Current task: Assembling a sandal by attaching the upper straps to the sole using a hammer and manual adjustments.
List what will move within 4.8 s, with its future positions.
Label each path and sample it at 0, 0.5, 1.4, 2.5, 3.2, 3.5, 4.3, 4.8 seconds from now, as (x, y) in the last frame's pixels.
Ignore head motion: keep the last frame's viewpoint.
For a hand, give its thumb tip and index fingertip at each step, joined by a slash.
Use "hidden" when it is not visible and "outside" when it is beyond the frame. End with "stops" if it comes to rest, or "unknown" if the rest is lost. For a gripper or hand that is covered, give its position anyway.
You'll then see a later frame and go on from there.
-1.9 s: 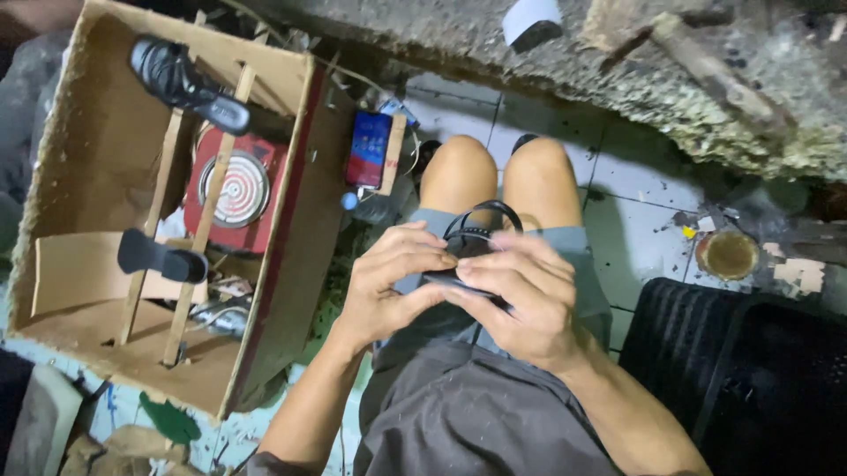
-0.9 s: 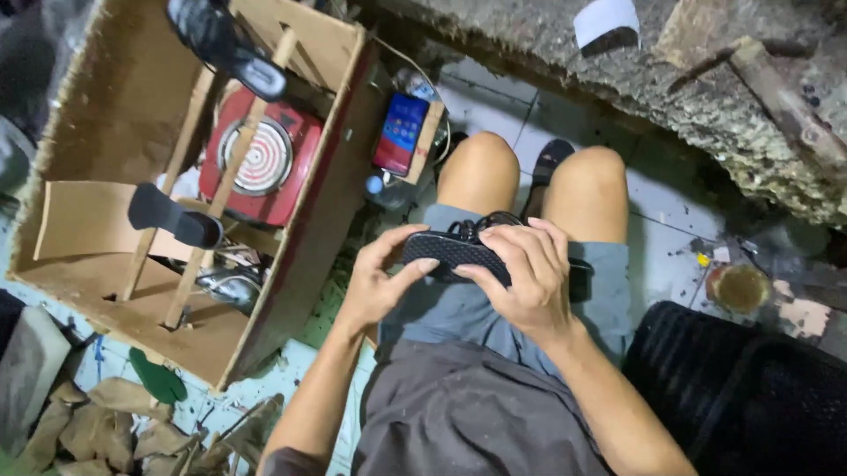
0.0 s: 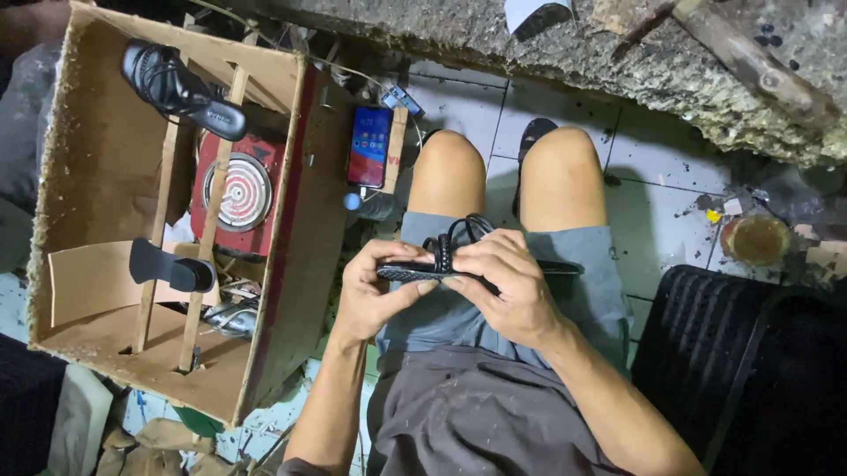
black strappy sandal: (474, 264) (480, 271) (488, 270) (489, 252) (486, 263) (487, 270) (497, 268) (501, 265)
left hand: (429, 285)/(413, 253) (449, 288)/(429, 265) (455, 285)/(423, 253) (450, 268)/(461, 232) (452, 279)/(457, 248) (455, 289)/(424, 268) (449, 286)/(447, 269) (470, 284)/(480, 259)
right hand: (446, 277)/(448, 268) (459, 292)/(453, 253) (450, 301)/(463, 258) (465, 271)/(485, 236) (471, 273)/(480, 261) (461, 284)/(474, 272) (464, 280)/(466, 278) (513, 293)/(533, 243)

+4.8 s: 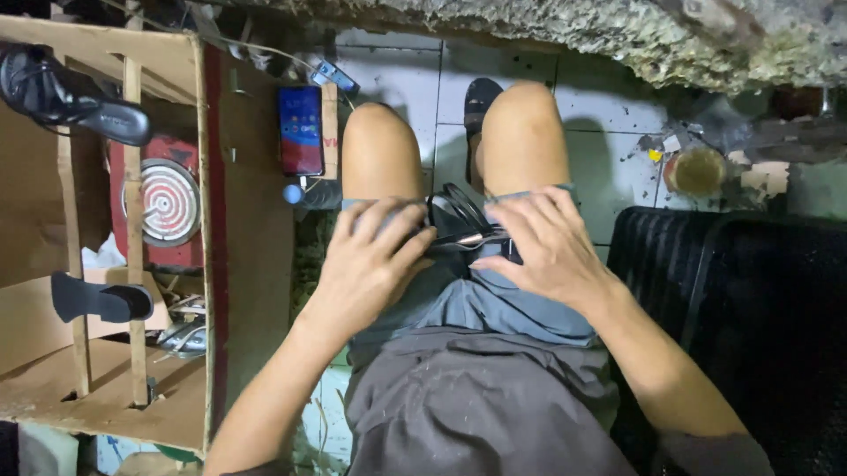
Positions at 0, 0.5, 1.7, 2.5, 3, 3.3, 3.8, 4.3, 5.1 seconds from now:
left hand: (428, 259)/(433, 232) (466, 249)/(466, 215) (499, 243)/(482, 234) (478, 252)/(481, 241) (452, 265)/(459, 227) (443, 273)/(445, 228) (452, 279)/(446, 241) (453, 279)/(445, 243) (483, 252)/(477, 226)
right hand: (474, 262)/(486, 207) (482, 248)/(506, 216) (500, 267)/(501, 231) (499, 241)/(499, 243) (463, 249)/(474, 213) (464, 250)/(475, 231) (455, 249)/(467, 245) (453, 254)/(469, 251) (510, 281)/(504, 217)

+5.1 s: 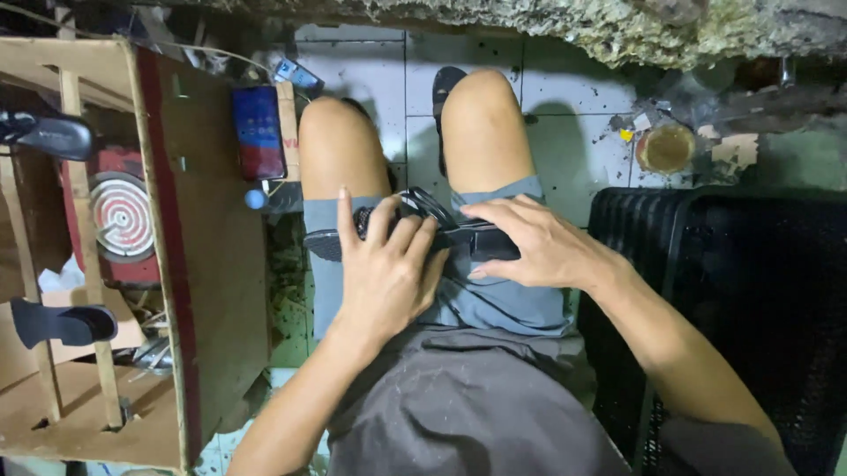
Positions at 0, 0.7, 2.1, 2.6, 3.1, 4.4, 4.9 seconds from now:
black strappy sandal: (421, 233) (412, 162) (324, 202) (364, 174) (376, 165) (406, 179) (409, 175)
left hand: (443, 248)/(435, 222) (411, 246)/(316, 219) (338, 215)/(384, 229) (342, 184)/(383, 154) (367, 163)/(400, 155) (399, 153)/(419, 161) (399, 144)/(410, 167)
right hand: (474, 274)/(461, 211) (471, 244)/(486, 179) (403, 266)/(423, 213) (418, 222)/(417, 204) (419, 212)/(419, 210) (429, 167)/(419, 179) (456, 155)/(446, 154)

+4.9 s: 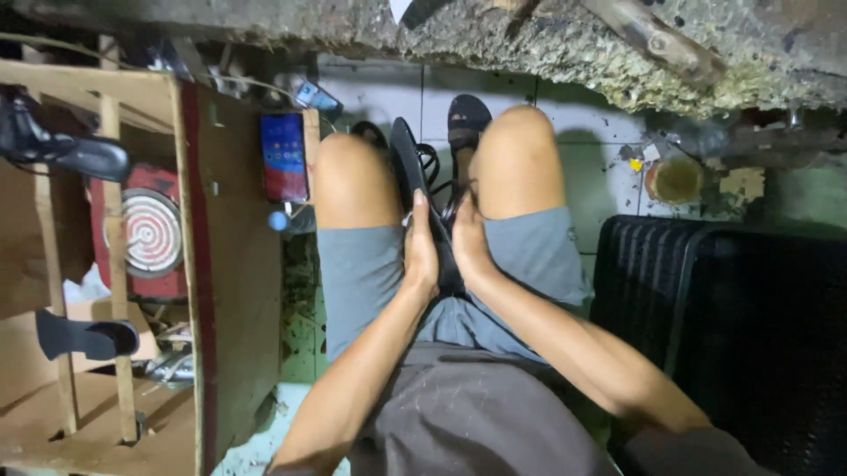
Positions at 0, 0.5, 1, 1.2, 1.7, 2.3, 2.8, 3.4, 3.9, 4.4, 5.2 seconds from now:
black strappy sandal: (426, 205) (424, 198) (431, 203) (438, 211) (411, 240) (426, 214) (438, 220) (419, 229) (434, 232) (438, 236) (443, 233)
left hand: (419, 178)/(426, 196) (417, 211)/(445, 190) (427, 189)/(469, 216) (434, 214)/(468, 222) (427, 255)/(351, 267) (470, 215)/(447, 206) (464, 224)/(444, 205) (407, 197)/(465, 216) (418, 206)/(458, 217) (428, 204)/(469, 220) (438, 192)/(469, 207)
right hand: (472, 187)/(462, 184) (467, 268)/(469, 246) (469, 276)/(468, 259) (457, 237)/(444, 233) (513, 274)/(514, 220) (483, 233)/(493, 188) (488, 237)/(504, 197) (474, 290)/(495, 266) (464, 277)/(472, 274) (445, 282)/(455, 279) (430, 287)/(445, 261)

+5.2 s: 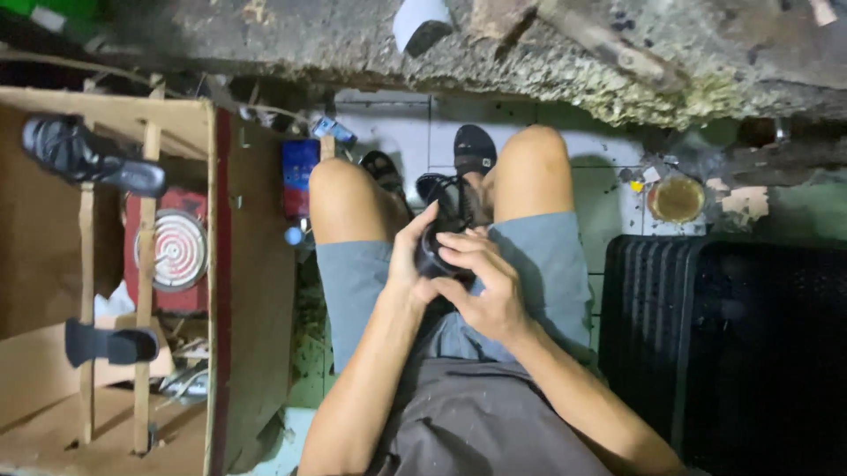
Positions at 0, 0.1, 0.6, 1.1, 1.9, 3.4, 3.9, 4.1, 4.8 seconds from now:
black strappy sandal: (443, 231) (432, 232) (442, 231) (431, 211) (463, 282) (453, 245) (453, 249) (450, 248) (447, 245)
wooden-handled hammer: (596, 40) (596, 40) (596, 40) (596, 40) (596, 40) (537, 270) (517, 291) (515, 266) (511, 257)
left hand: (440, 198)/(469, 213) (435, 206)/(453, 221) (449, 209)/(453, 222) (424, 186)/(447, 210) (427, 194)/(441, 199) (450, 274)/(459, 255) (451, 282)/(460, 256) (451, 280)/(461, 258) (447, 253)/(463, 255)
right hand: (429, 275)/(443, 251) (478, 211)/(473, 185) (453, 182)/(439, 196) (427, 255)/(436, 208) (445, 155)/(420, 190) (486, 265)/(484, 254) (482, 299)/(475, 287) (474, 279)/(472, 269) (463, 260)/(466, 258)

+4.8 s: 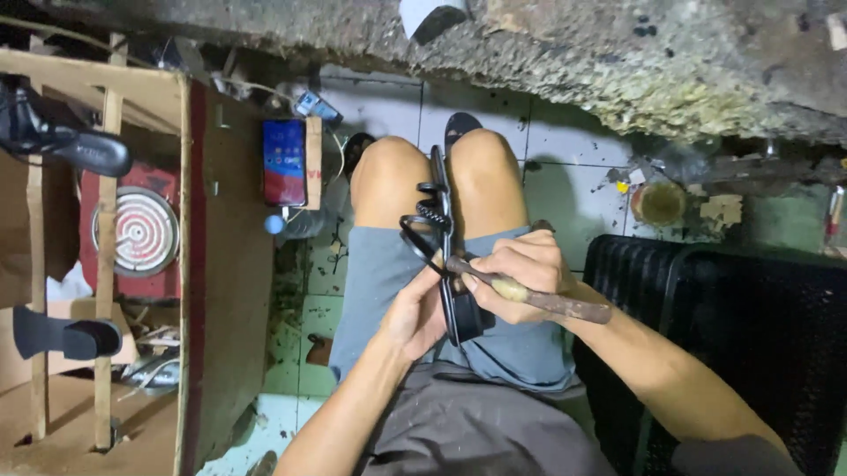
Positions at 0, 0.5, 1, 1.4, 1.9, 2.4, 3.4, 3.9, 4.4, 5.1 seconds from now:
black strappy sandal: (445, 247) (446, 241) (449, 248) (471, 290) (454, 298) (454, 293) (453, 302) (460, 308) (431, 278) (448, 255)
wooden-handled hammer: (527, 280) (523, 232) (529, 238) (554, 303) (544, 296) (547, 283) (535, 256) (534, 230) (601, 290) (564, 337)
left hand: (444, 256)/(460, 259) (442, 229)/(458, 251) (445, 233)/(458, 256) (416, 294)/(378, 183) (450, 264)/(452, 203) (454, 264)/(456, 210) (457, 241)/(468, 216) (462, 253)/(482, 200) (386, 358)/(380, 277) (466, 313)/(468, 304)
right hand: (469, 274)/(472, 271) (464, 240)/(473, 235) (475, 239)/(483, 240) (498, 300)/(520, 304) (500, 273)/(498, 261) (502, 261)/(497, 256) (492, 238)/(490, 237) (489, 213)/(489, 217) (566, 258)/(577, 268) (522, 312)/(518, 305)

